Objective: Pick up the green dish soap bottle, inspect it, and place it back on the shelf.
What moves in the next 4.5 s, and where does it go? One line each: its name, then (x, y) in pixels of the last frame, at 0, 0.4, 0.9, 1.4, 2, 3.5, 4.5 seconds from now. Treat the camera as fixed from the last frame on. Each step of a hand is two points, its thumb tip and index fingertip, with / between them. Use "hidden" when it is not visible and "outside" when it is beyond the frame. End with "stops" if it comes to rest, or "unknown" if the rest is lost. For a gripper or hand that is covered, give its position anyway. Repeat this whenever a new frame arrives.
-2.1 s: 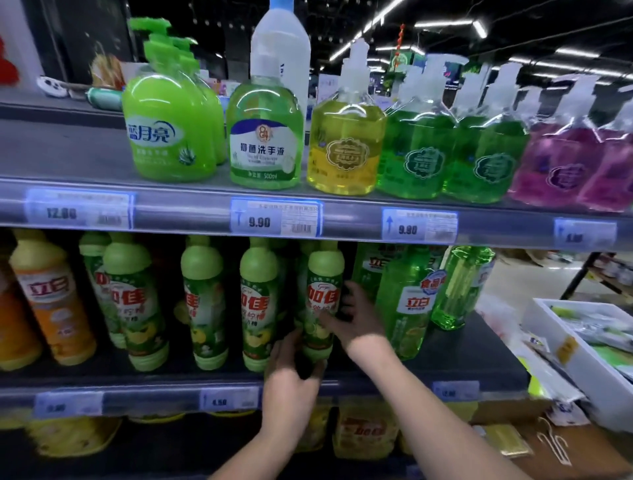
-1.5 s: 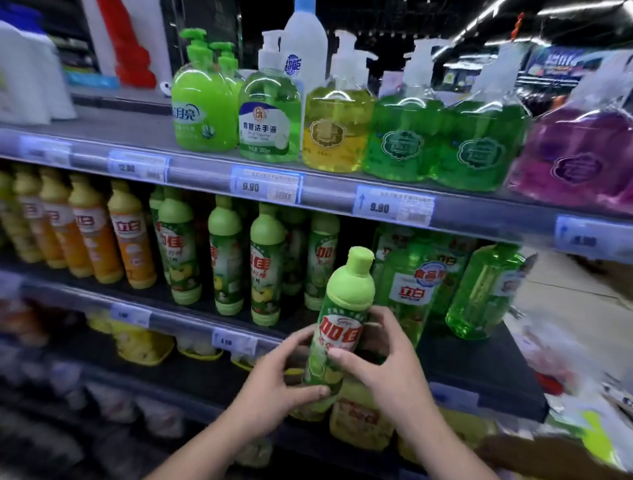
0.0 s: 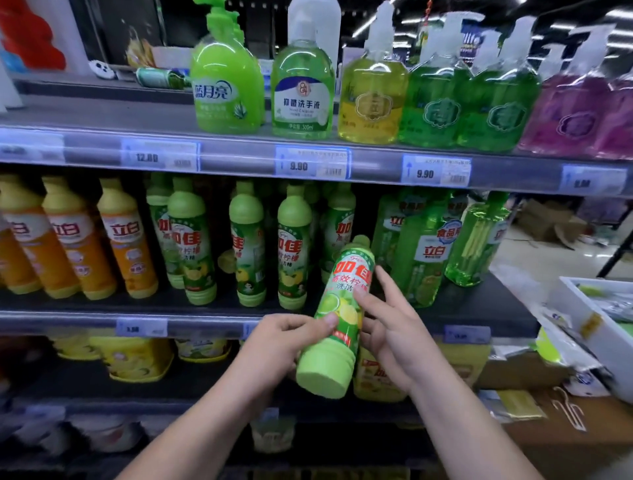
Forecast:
green dish soap bottle: (338, 317) (336, 315) (352, 274) (354, 247) (350, 242) stops
green dish soap bottle: (293, 247) (293, 247) (293, 247) (293, 247) (293, 247) (299, 323) (278, 400)
left hand: (340, 322)/(340, 342) (334, 312)/(345, 338) (363, 319)/(352, 297) (352, 293)/(332, 267) (316, 308)/(315, 289) (301, 374)/(302, 332) (291, 455)/(286, 382)
right hand: (345, 297)/(368, 257) (347, 288)/(363, 269) (346, 282)/(374, 244) (346, 269)/(368, 237) (359, 274)/(373, 263) (292, 311)/(311, 278) (272, 440)/(288, 351)

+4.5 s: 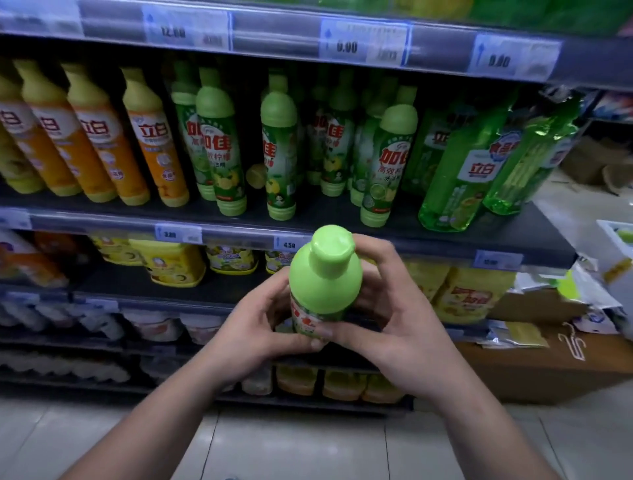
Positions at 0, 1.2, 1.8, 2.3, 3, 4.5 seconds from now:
green dish soap bottle: (322, 287) (331, 191) (337, 156) (332, 146) stops
green dish soap bottle: (280, 148) (280, 148) (280, 148) (280, 148) (275, 162) (258, 222)
left hand: (328, 338)/(324, 278) (328, 238)/(319, 198) (281, 228)/(268, 208) (267, 223)/(256, 188) (260, 219)/(255, 180) (243, 258)/(238, 197)
right hand: (315, 321)/(334, 243) (315, 203)/(346, 177) (324, 175)/(357, 144) (319, 180)/(337, 168) (244, 162)/(284, 158) (255, 181)/(279, 167)

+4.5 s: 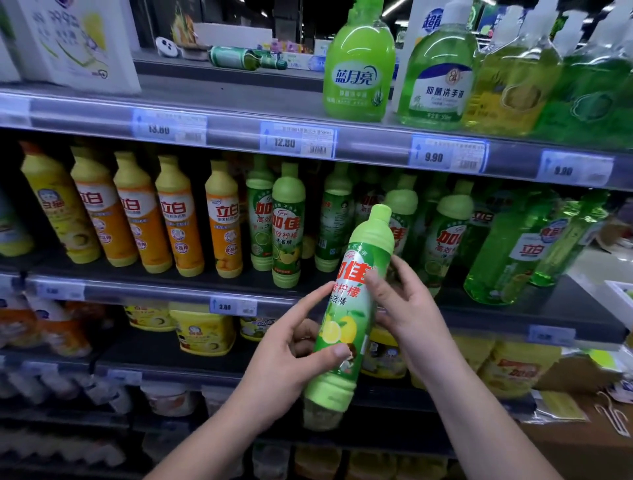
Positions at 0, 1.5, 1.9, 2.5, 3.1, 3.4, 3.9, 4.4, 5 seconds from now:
green dish soap bottle: (351, 309) (329, 212) stops
green dish soap bottle: (288, 226) (288, 226) (291, 226) (253, 276) (272, 306) (312, 284) (309, 283) (294, 283) (271, 274)
left hand: (349, 351)/(332, 284) (265, 298)/(264, 276) (246, 307)/(246, 292) (251, 330)/(258, 289) (273, 351)/(280, 305) (295, 342)/(299, 297) (305, 324)/(304, 286) (279, 289)/(283, 237) (271, 305)/(267, 261)
right hand: (361, 273)/(366, 254) (334, 253)/(348, 250) (272, 236)/(308, 226) (250, 267)/(273, 252) (263, 332)/(271, 265) (336, 242)/(340, 223) (315, 256)/(340, 216) (311, 235)/(324, 229) (267, 280)/(288, 235)

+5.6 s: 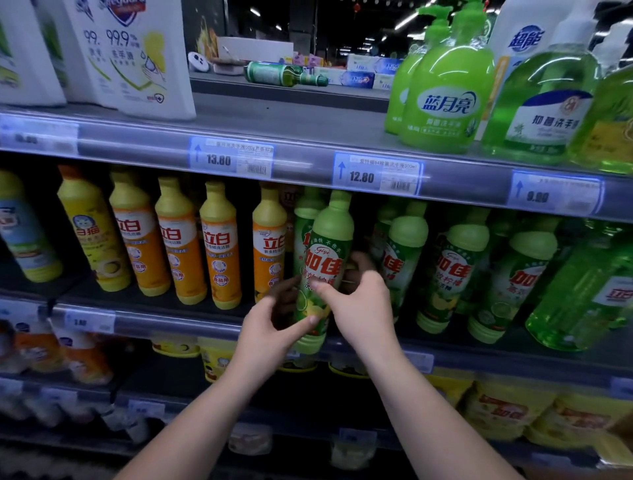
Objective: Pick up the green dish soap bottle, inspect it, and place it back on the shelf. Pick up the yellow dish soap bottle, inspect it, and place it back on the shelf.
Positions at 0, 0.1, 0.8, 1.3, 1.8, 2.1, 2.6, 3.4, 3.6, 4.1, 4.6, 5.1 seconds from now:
green dish soap bottle: (322, 272) (327, 268) (334, 258) (328, 241) stops
yellow dish soap bottle with orange label: (269, 244) (269, 244) (269, 244) (270, 248) (261, 294) (274, 289) (297, 383) (327, 387) (300, 371) (210, 330) (224, 287) (232, 237)
left hand: (313, 319)/(298, 282) (299, 318)/(289, 285) (272, 316)/(273, 292) (244, 324)/(244, 301) (249, 333)/(241, 283) (276, 355)/(279, 300) (302, 413)/(303, 350) (321, 411)/(325, 357) (297, 382)/(319, 361) (258, 362)/(293, 341) (279, 337)/(273, 305) (255, 304)/(252, 274)
right hand: (311, 281)/(334, 262) (319, 277)/(341, 254) (323, 273)/(358, 252) (254, 269)/(285, 254) (243, 314)/(272, 293) (267, 316)/(286, 282) (298, 375)/(299, 310) (333, 346)/(357, 252) (328, 318)/(347, 253) (249, 341)/(289, 248) (261, 301)/(297, 251) (262, 260)/(291, 222)

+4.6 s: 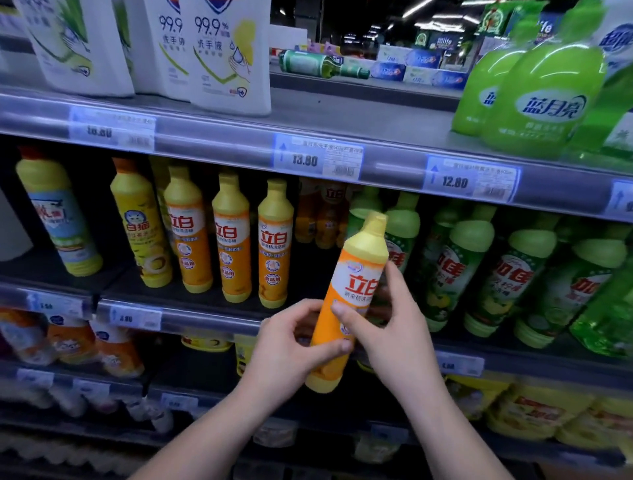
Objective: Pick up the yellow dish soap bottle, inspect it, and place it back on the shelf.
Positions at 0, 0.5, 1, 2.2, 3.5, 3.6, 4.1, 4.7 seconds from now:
yellow dish soap bottle with orange label: (347, 302) (326, 250) (327, 237) stops
yellow dish soap bottle with orange label: (275, 243) (275, 243) (275, 243) (286, 284) (279, 309) (272, 301) (271, 251) (276, 244)
left hand: (352, 344)/(338, 310) (309, 305)/(305, 274) (267, 308)/(267, 293) (278, 344)/(286, 306) (269, 348)/(285, 332) (265, 338)/(277, 320) (269, 294)/(267, 265) (215, 305)/(212, 284)
right hand: (333, 307)/(366, 255) (317, 261)/(346, 222) (331, 261)/(350, 244) (279, 279)/(302, 243) (283, 288)/(303, 254) (268, 293)/(291, 258) (262, 259)/(291, 219) (264, 261)/(296, 239)

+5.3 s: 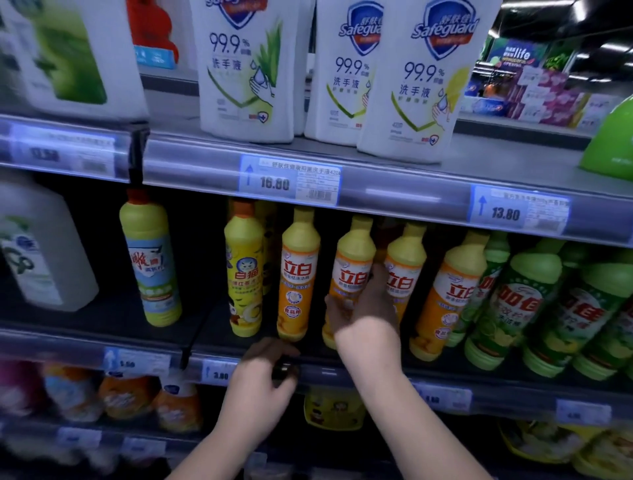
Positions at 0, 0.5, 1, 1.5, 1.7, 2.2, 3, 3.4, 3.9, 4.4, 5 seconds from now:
yellow dish soap bottle with orange label: (349, 280) (360, 288) (387, 378) (420, 405) (423, 418) outside (353, 389) (356, 345) (347, 293) (339, 279) (339, 279)
left hand: (291, 372)/(299, 356) (318, 369)/(307, 339) (401, 425)/(370, 356) (421, 462)/(385, 389) (420, 476)/(390, 395) outside/(349, 429) (349, 459)/(344, 369) (360, 405)/(341, 333) (282, 360)/(278, 335) (260, 369)/(258, 346) (212, 382)/(215, 360)
right hand: (327, 294)/(368, 261) (341, 309)/(378, 279) (383, 367)/(387, 319) (439, 425)/(422, 327) (430, 424)/(426, 340) outside/(345, 443) (353, 397)/(397, 301) (332, 382)/(365, 309) (333, 313)/(366, 272) (341, 312)/(361, 309) (281, 289)/(314, 270)

